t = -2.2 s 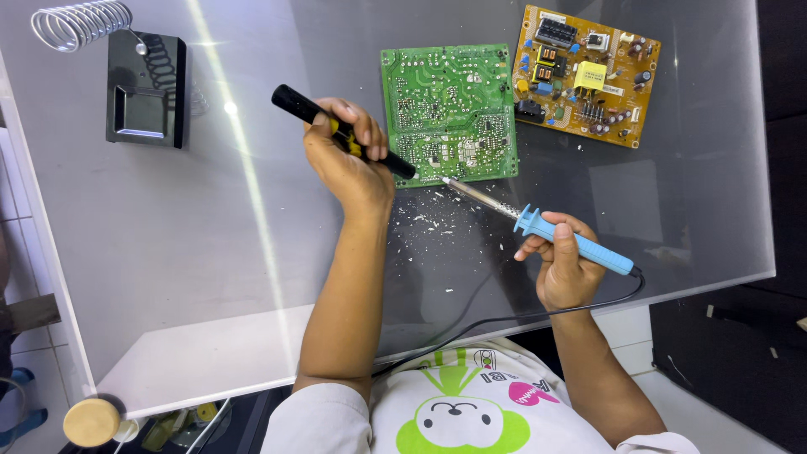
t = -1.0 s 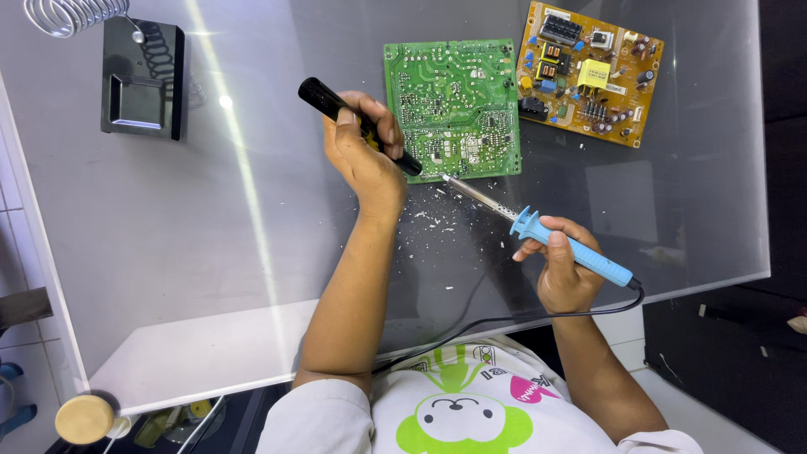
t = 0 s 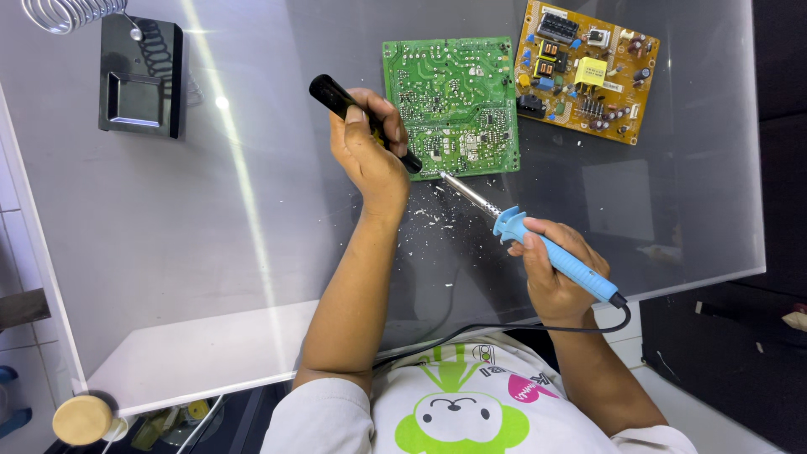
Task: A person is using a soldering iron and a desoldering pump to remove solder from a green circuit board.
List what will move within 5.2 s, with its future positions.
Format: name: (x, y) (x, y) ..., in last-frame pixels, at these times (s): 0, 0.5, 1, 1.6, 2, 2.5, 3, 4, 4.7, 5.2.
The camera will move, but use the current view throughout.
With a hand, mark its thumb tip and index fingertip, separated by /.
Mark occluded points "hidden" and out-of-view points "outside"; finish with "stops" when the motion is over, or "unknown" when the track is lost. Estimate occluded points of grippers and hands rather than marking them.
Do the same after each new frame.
blue-handled soldering iron: (530, 236) (535, 205) (536, 184) (548, 162) (574, 183) (574, 206) (569, 209) (566, 194) (578, 198) (615, 157)
black and yellow desoldering pump: (366, 124) (371, 124) (371, 112) (386, 102) (408, 93) (361, 131) (340, 130) (356, 155) (361, 171) (395, 173)
left hand: (355, 108)/(384, 110) (363, 107)/(394, 108) (393, 100)/(386, 81) (407, 111)/(398, 67) (434, 107)/(422, 63) (261, 97)/(356, 135) (298, 97)/(298, 78) (338, 126)/(341, 106) (375, 160)/(315, 141) (422, 164)/(374, 132)
right hand: (528, 228)/(530, 219) (523, 189)/(520, 189) (525, 166)/(517, 176) (542, 139)/(537, 149) (600, 168)/(577, 170) (611, 198)/(585, 195) (604, 204)/(581, 203) (600, 195)/(573, 184) (611, 198)/(585, 185) (658, 145)/(610, 143)

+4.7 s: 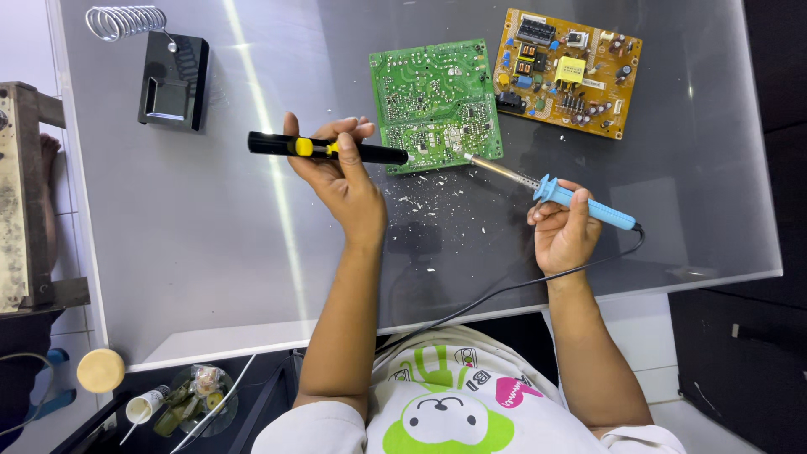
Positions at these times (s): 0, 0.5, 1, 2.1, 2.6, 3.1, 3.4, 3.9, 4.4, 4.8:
blue-handled soldering iron: (555, 193) (582, 150) (572, 151) (568, 152) (567, 154) (570, 156) (569, 154) (564, 149) (562, 170) (562, 197)
black and yellow desoldering pump: (329, 149) (359, 152) (363, 158) (375, 167) (367, 161) (383, 133) (389, 129) (405, 139) (412, 143) (412, 148)
left hand: (341, 140)/(288, 121) (384, 146)/(339, 114) (389, 153)/(345, 119) (395, 158)/(356, 125) (392, 152)/(345, 122) (404, 127)/(357, 96) (409, 124)/(368, 93) (428, 138)/(389, 102) (433, 143)/(396, 107) (434, 145)/(395, 108)
right hand: (585, 192)/(562, 181) (620, 135)/(578, 137) (606, 135)/(568, 141) (597, 135)/(565, 143) (582, 136)/(564, 146) (575, 141)/(562, 148) (572, 141)/(561, 149) (564, 140)/(554, 143) (562, 162)/(555, 162) (589, 188)/(568, 187)

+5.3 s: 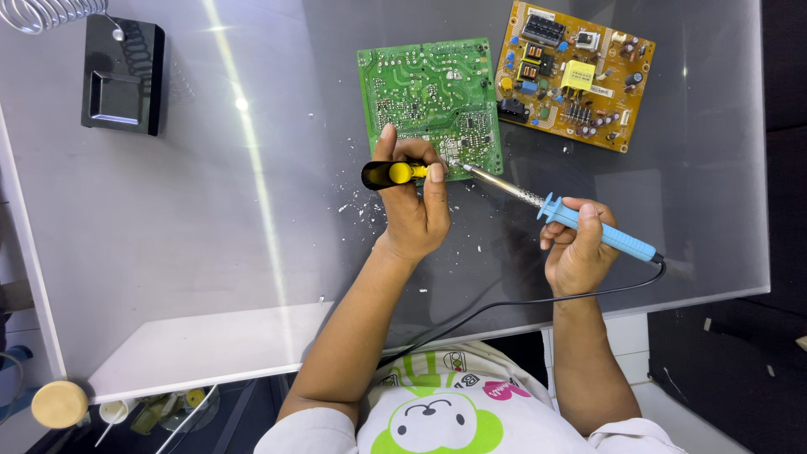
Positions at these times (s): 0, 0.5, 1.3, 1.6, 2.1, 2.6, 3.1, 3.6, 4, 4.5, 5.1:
blue-handled soldering iron: (562, 214) (563, 213) (570, 190) (574, 177) (582, 150) (573, 166) (579, 169) (576, 181) (575, 186) (573, 148) (556, 206)
black and yellow desoldering pump: (407, 173) (407, 174) (404, 171) (404, 172) (403, 170) (400, 167) (401, 170) (401, 170) (402, 171) (401, 171) (373, 163)
left hand: (433, 167)/(389, 127) (432, 167)/(389, 128) (430, 168)/(388, 133) (430, 169)/(387, 133) (429, 168)/(387, 131) (425, 162)/(383, 123) (426, 165)/(385, 125) (426, 165)/(383, 126) (427, 167)/(386, 127) (426, 168)/(385, 133) (399, 158)/(350, 119)
right hand: (589, 206)/(568, 201) (588, 205)/(567, 201) (565, 174)/(559, 175) (569, 158)/(563, 159) (587, 123)/(570, 136) (594, 144)/(572, 153) (597, 146)/(575, 155) (582, 163)/(573, 168) (576, 170)/(570, 171) (567, 125)/(556, 134) (557, 195)/(555, 194)

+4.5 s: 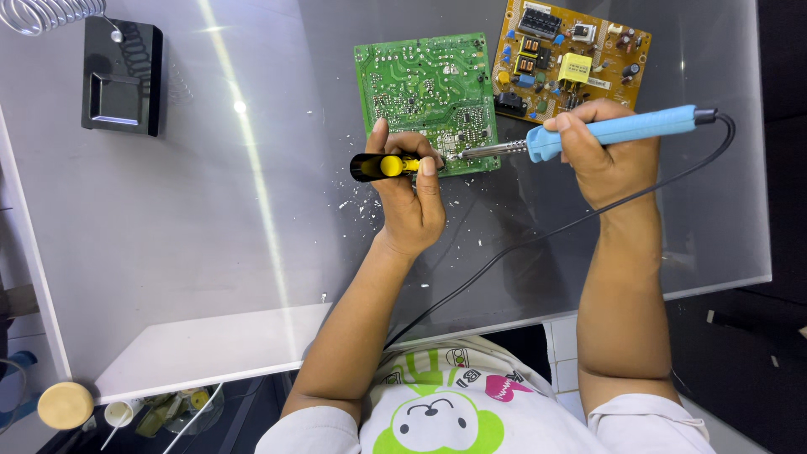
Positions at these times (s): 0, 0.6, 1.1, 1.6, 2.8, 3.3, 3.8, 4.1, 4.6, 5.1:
blue-handled soldering iron: (570, 139) (554, 198) (545, 211) (546, 212) (566, 189) (563, 190) (561, 190) (564, 183) (555, 164) (554, 158)
black and yellow desoldering pump: (400, 165) (372, 157) (374, 147) (396, 142) (299, 167) (335, 163) (351, 171) (358, 170) (346, 155) (363, 142)
left hand: (424, 162)/(383, 128) (397, 152)/(347, 114) (406, 140)/(346, 103) (424, 137)/(375, 97) (259, 153)/(271, 140) (341, 151)/(340, 135) (378, 159)/(364, 143) (383, 154)/(371, 141) (368, 144)/(335, 108) (392, 135)/(349, 98)
right hand: (563, 116)/(553, 126) (555, 187)/(553, 185) (542, 209)/(539, 203) (544, 213)/(542, 207) (609, 178)/(576, 181) (593, 174)/(571, 179) (589, 173)/(570, 181) (579, 160)/(565, 173) (549, 145)/(554, 153) (540, 146)/(548, 151)

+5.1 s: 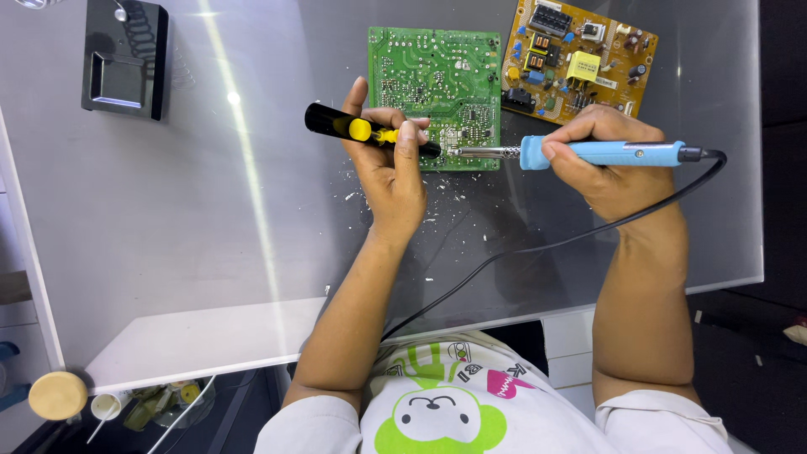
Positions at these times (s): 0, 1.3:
right hand: (548, 142)/(557, 147) (566, 141)/(566, 144)

